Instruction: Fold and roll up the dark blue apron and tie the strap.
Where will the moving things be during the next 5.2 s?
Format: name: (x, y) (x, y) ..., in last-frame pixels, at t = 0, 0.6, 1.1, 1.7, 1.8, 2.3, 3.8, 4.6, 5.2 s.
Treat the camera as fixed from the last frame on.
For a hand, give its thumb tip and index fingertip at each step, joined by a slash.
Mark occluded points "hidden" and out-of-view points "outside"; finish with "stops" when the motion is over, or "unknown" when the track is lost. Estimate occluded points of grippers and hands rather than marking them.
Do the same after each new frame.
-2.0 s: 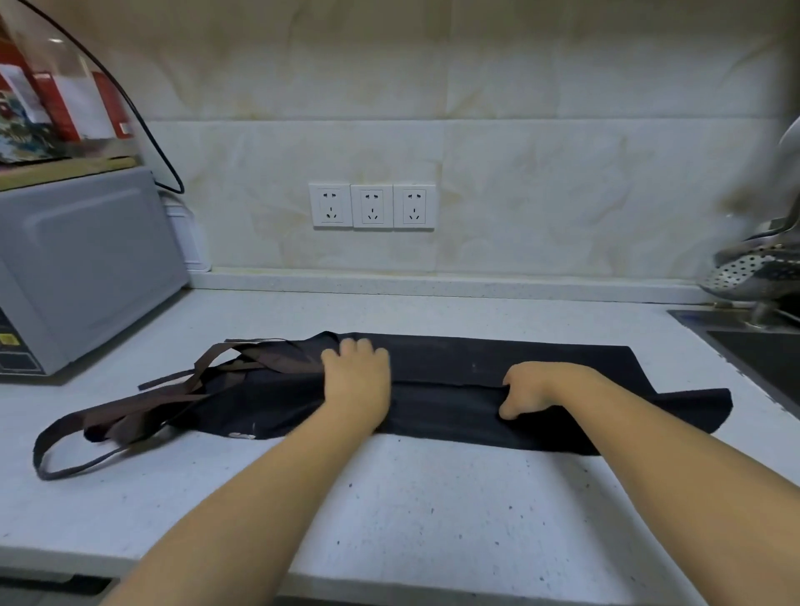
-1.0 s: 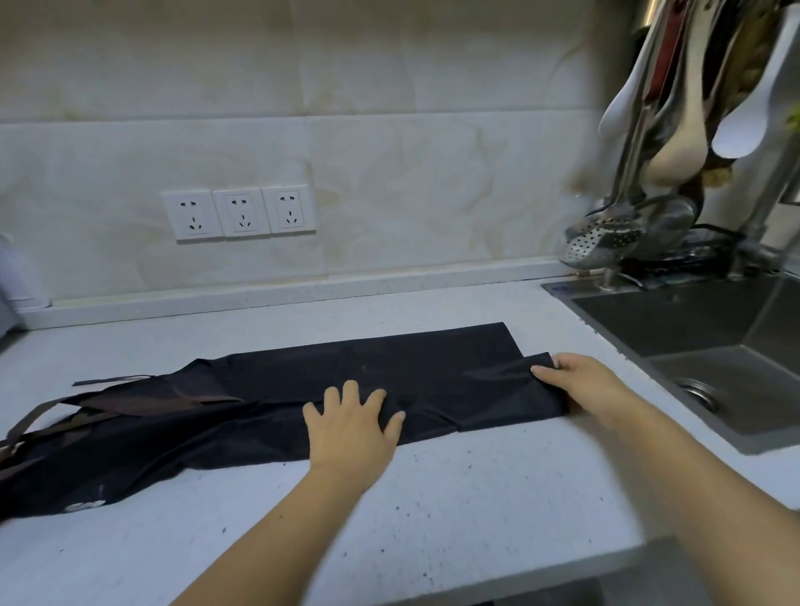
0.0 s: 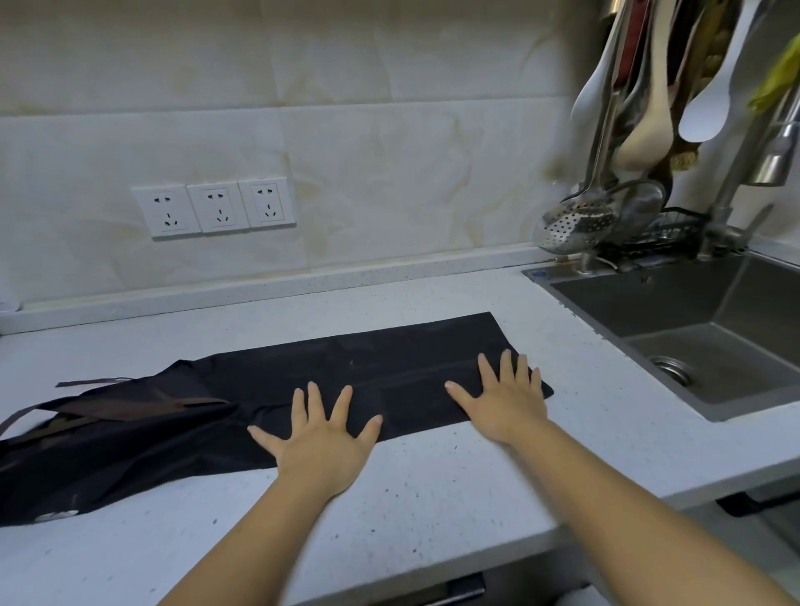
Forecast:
dark blue apron with brown straps: (288, 397) (301, 412) (314, 413) (287, 421) (287, 421) (282, 425) (299, 439) (277, 443) (271, 446)
left hand: (377, 413)/(346, 382) (287, 455)/(279, 416) (219, 475)/(208, 435) (94, 513)/(108, 481) (27, 538)/(46, 514) (41, 497)/(69, 466) (194, 437)/(179, 426) (358, 411)/(360, 375) (381, 419)/(373, 385)
right hand: (450, 381)/(484, 350) (338, 415)/(357, 377) (245, 454)/(250, 409) (154, 492)/(150, 450) (157, 492)/(150, 452) (144, 497)/(144, 457) (354, 425)/(338, 422) (369, 380)/(368, 351) (453, 383)/(488, 354)

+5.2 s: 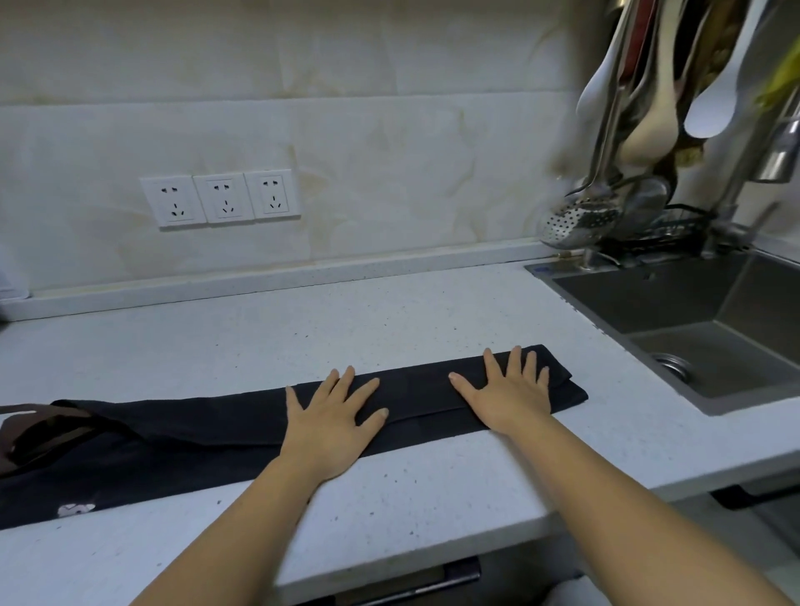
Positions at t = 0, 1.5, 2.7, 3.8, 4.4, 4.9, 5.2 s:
dark blue apron with brown straps: (275, 431) (317, 424) (282, 430) (323, 422) (321, 421) (326, 421) (328, 420)
left hand: (382, 407)/(375, 374) (128, 444)/(94, 421) (413, 395)/(423, 374) (531, 365)/(533, 353) (532, 357)/(524, 354) (526, 352)/(527, 350) (530, 352)/(540, 347)
right hand: (454, 373)/(490, 346) (213, 434)/(220, 396) (486, 353)/(490, 344) (563, 385)/(566, 389) (552, 376)/(544, 375) (563, 376)/(568, 380) (557, 370)/(560, 376)

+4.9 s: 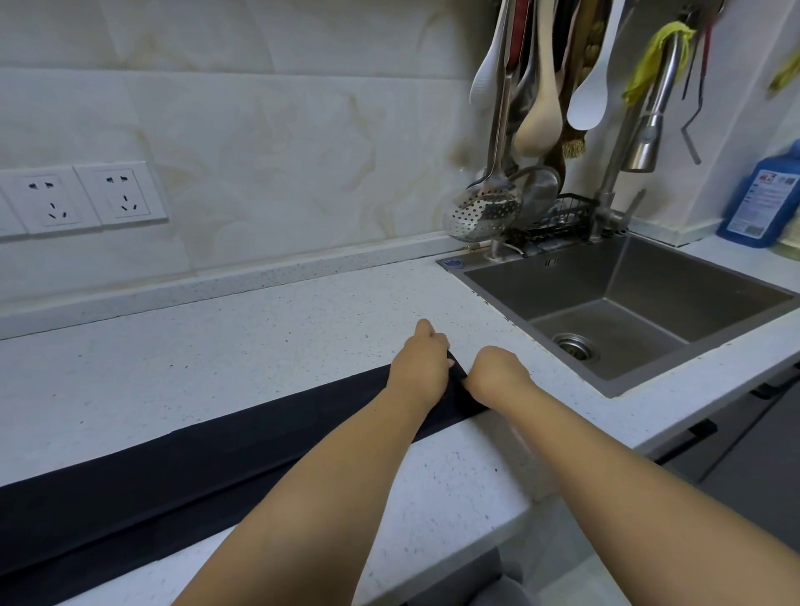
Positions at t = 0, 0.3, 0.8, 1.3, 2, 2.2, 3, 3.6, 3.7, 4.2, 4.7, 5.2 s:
dark blue apron with brown straps: (212, 472) (214, 472) (206, 473) (205, 477) (197, 478) (192, 477) (196, 477) (176, 484) (175, 484) (174, 486) (165, 495) (145, 503)
left hand: (440, 354)/(442, 352) (444, 355)/(454, 347) (433, 361)/(430, 364) (432, 362)/(448, 355) (415, 373)/(424, 374) (413, 373)/(423, 368) (405, 368)/(421, 365) (400, 392)/(407, 370) (401, 391)/(405, 367) (388, 390)/(400, 368) (404, 418)/(391, 394) (387, 438)/(382, 394)
right hand: (478, 376)/(483, 381) (472, 371)/(474, 378) (461, 379)/(455, 386) (466, 377)/(462, 382) (453, 379)/(456, 385) (442, 370)/(442, 384) (441, 386)/(449, 391) (419, 382)/(423, 394) (421, 386)/(427, 392) (411, 377)/(407, 389) (406, 380)/(410, 384) (394, 386)/(390, 390)

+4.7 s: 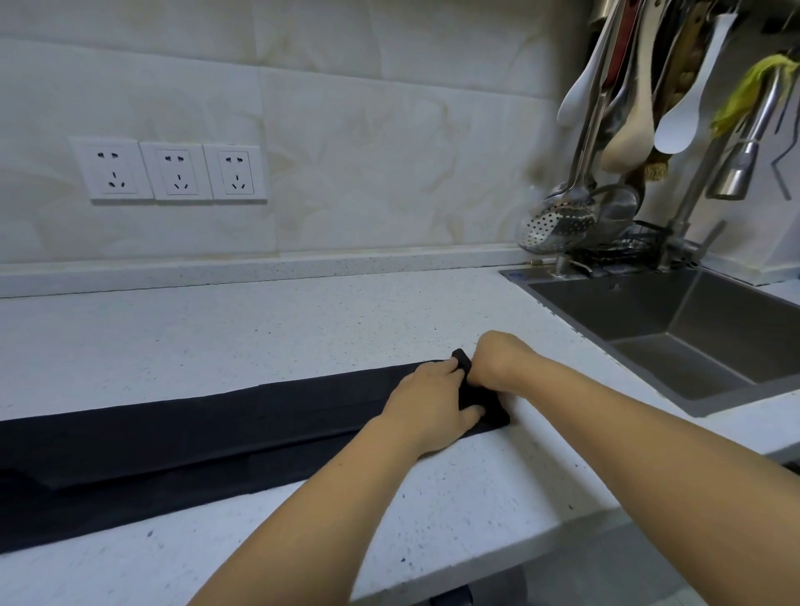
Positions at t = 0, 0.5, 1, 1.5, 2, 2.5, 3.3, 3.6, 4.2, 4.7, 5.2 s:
dark blue apron with brown straps: (250, 440) (234, 444) (226, 446) (218, 452) (165, 440) (172, 429) (176, 405) (154, 431) (153, 433) (149, 427) (149, 416)
left hand: (479, 403)/(463, 381) (464, 417)/(457, 378) (465, 414)/(451, 406) (454, 420)/(447, 396) (423, 421)/(405, 417) (430, 457)/(418, 454) (272, 510)/(261, 515) (238, 547)/(228, 558) (224, 529)/(214, 517) (197, 522)/(195, 506) (199, 512)/(190, 479)
right hand: (480, 368)/(488, 371) (469, 372)/(465, 375) (454, 364)/(456, 376) (444, 381)/(452, 383) (417, 401)/(420, 394) (433, 417)/(453, 389) (318, 447)/(342, 455) (297, 496)/(306, 496) (281, 484)/(284, 473) (256, 461)/(276, 455) (242, 460)/(271, 466)

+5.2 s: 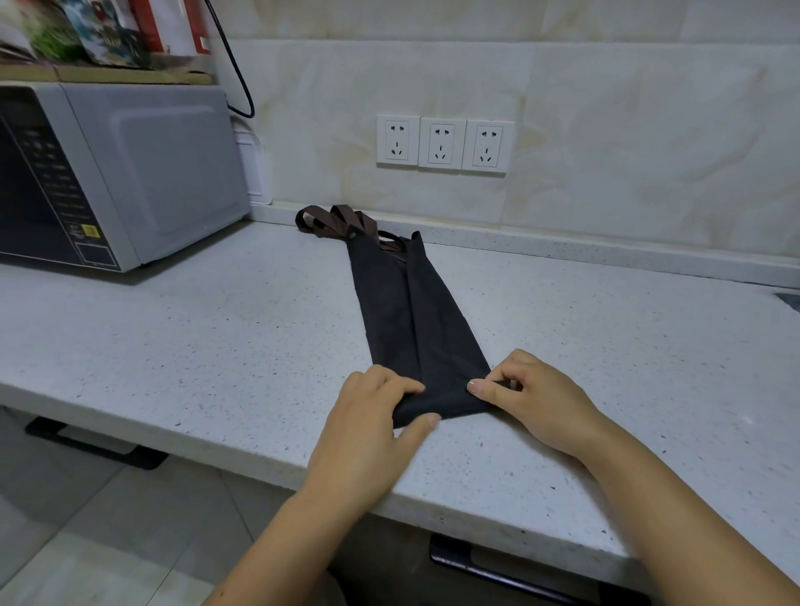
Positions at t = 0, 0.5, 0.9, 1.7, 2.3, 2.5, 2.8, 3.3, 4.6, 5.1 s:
dark blue apron with brown straps: (412, 325) (407, 327) (390, 315) (402, 323) (402, 316) (405, 314) (409, 319) (411, 321) (422, 331) (421, 332)
left hand: (434, 406)/(429, 381) (442, 421)/(437, 406) (438, 419)/(435, 403) (433, 400)/(435, 377) (416, 363)/(417, 355) (426, 373)/(416, 361) (425, 371)/(422, 364) (425, 358)/(419, 353) (448, 383)/(434, 369) (441, 372)/(425, 365)
right hand: (467, 383)/(483, 399) (421, 353)/(453, 368) (414, 360)/(428, 374) (464, 389)/(460, 389) (452, 375)/(467, 377) (453, 371)/(473, 374) (454, 370)/(490, 387) (456, 370)/(466, 375) (455, 367)/(468, 389) (455, 368)/(461, 381)

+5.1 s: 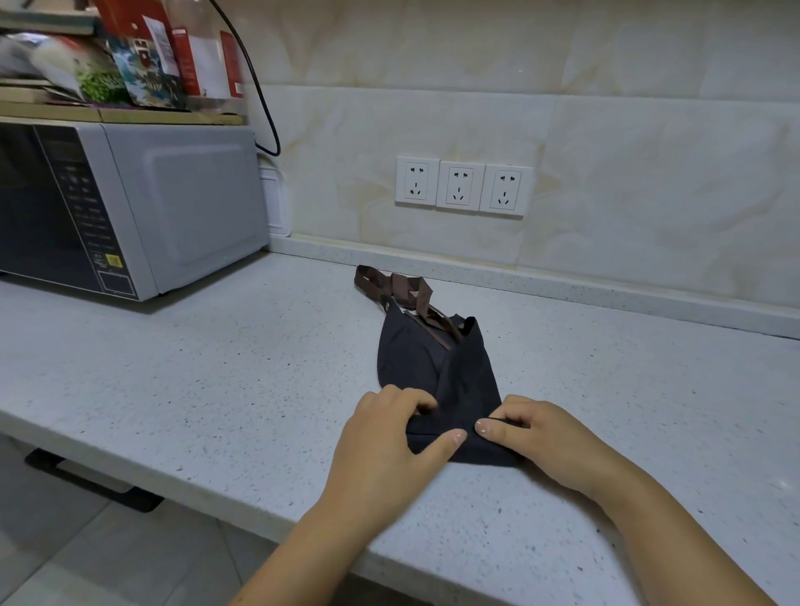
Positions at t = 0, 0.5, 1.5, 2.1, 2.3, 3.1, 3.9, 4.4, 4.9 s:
dark blue apron with brown straps: (438, 381) (436, 389) (440, 400) (438, 392) (438, 391) (443, 409) (451, 418) (443, 412) (436, 411)
left hand: (459, 427)/(441, 416) (468, 434)/(450, 418) (467, 428)/(454, 441) (467, 415)/(491, 401) (466, 416)/(490, 411) (480, 426)/(471, 385) (442, 403)/(451, 416) (337, 376)/(346, 395) (306, 375)/(303, 340)
right hand: (473, 422)/(478, 435) (470, 425)/(477, 439) (483, 318)/(465, 323) (562, 405)/(549, 405) (531, 371)/(512, 361) (465, 392)/(458, 393) (466, 412)/(462, 402) (466, 441)/(484, 450) (462, 432)/(484, 447)

